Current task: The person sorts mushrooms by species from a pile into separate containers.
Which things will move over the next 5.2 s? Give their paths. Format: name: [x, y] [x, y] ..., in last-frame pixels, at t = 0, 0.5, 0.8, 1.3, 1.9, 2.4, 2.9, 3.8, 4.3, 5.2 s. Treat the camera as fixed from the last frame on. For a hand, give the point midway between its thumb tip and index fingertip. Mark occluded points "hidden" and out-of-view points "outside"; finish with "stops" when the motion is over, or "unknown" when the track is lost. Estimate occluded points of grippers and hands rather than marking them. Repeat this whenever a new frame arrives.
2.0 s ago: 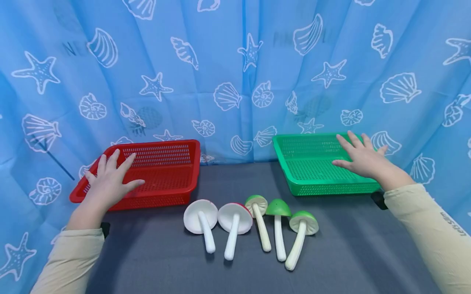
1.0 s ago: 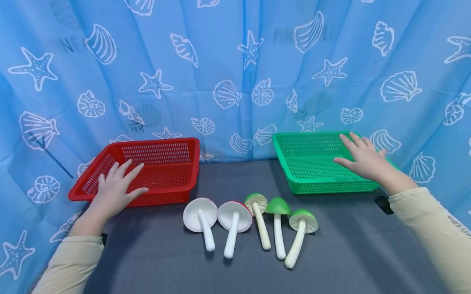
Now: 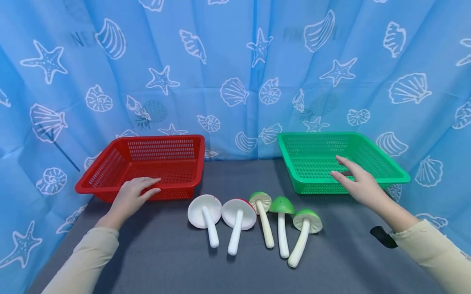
red-capped toy mushroom: [238, 219] [238, 219] [238, 219] [238, 219] [238, 219] [238, 219] [238, 219] [238, 211] [232, 192] [217, 170]
right hand: [337, 164] [321, 178] [312, 183] [299, 190] [273, 208] [260, 216] [246, 223] [244, 216] [239, 198] [224, 176]

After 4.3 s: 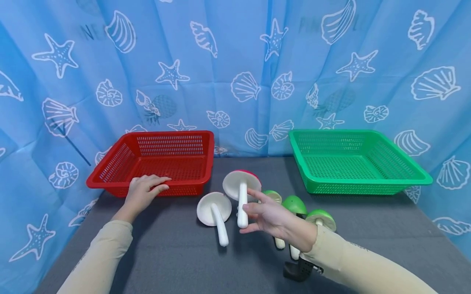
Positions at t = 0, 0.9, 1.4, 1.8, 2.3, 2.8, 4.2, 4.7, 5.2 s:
red-capped toy mushroom: [242, 191] [227, 168] [214, 159] [205, 154] [198, 151] [193, 151] [184, 151] stops
right hand: [250, 197] [234, 174] [219, 164] [211, 160] [204, 157] [200, 157] [236, 187] [238, 200] [232, 212]

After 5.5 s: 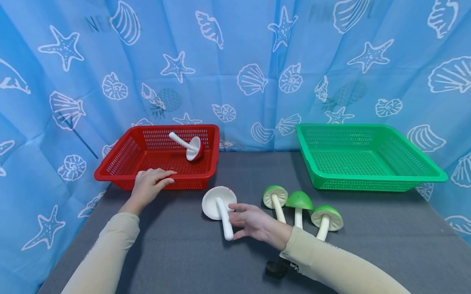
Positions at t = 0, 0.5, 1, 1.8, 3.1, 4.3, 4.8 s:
red-capped toy mushroom: [222, 208] [220, 208] [222, 206] [221, 188] [200, 155] [195, 167] [195, 167]
left hand: [179, 176] [179, 176] [179, 177] [179, 177] [179, 177] [178, 178] [187, 183]
right hand: [233, 212] [230, 214] [232, 210] [231, 192] [207, 156] [229, 156] [278, 158]

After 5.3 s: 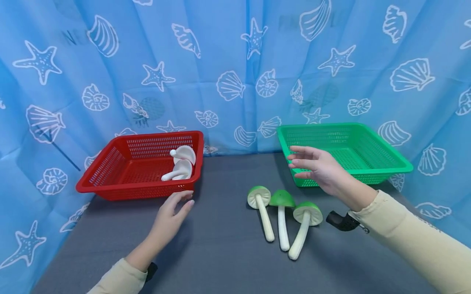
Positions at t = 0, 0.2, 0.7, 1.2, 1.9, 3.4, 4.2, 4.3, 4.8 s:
small green-capped toy mushroom: [262, 208] [262, 208] [262, 208] [262, 208] [262, 208] [267, 205] [271, 177] [274, 174] [283, 167]
left hand: [198, 198] [209, 200] [223, 202] [232, 209] [249, 210] [268, 209] [272, 181] [275, 178] [286, 169]
right hand: [295, 153] [305, 155] [324, 164] [335, 175] stops

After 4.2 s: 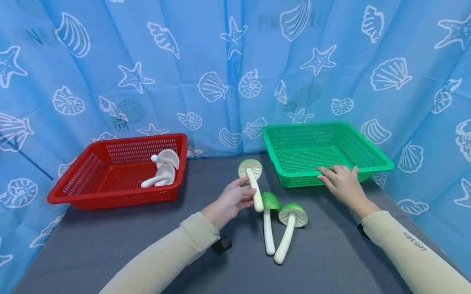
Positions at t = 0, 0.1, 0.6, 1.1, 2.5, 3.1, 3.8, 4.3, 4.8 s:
small green-capped toy mushroom: [253, 180] [257, 177] [266, 169] [277, 159] [290, 157] stops
left hand: [256, 183] [260, 180] [270, 171] [281, 160] [262, 173] [256, 190] [257, 211] [262, 216] [271, 219]

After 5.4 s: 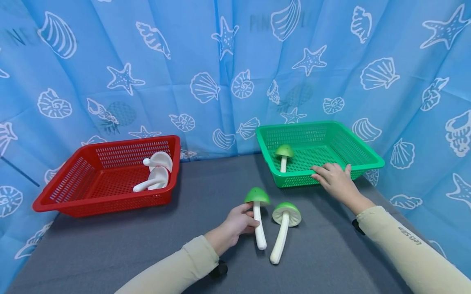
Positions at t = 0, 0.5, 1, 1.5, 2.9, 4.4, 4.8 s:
green dome-capped toy mushroom: [258, 212] [258, 196] [265, 181] [271, 168] [276, 143] [281, 157] [281, 157]
left hand: [261, 214] [262, 198] [268, 182] [275, 169] [280, 144] [262, 181] [260, 190]

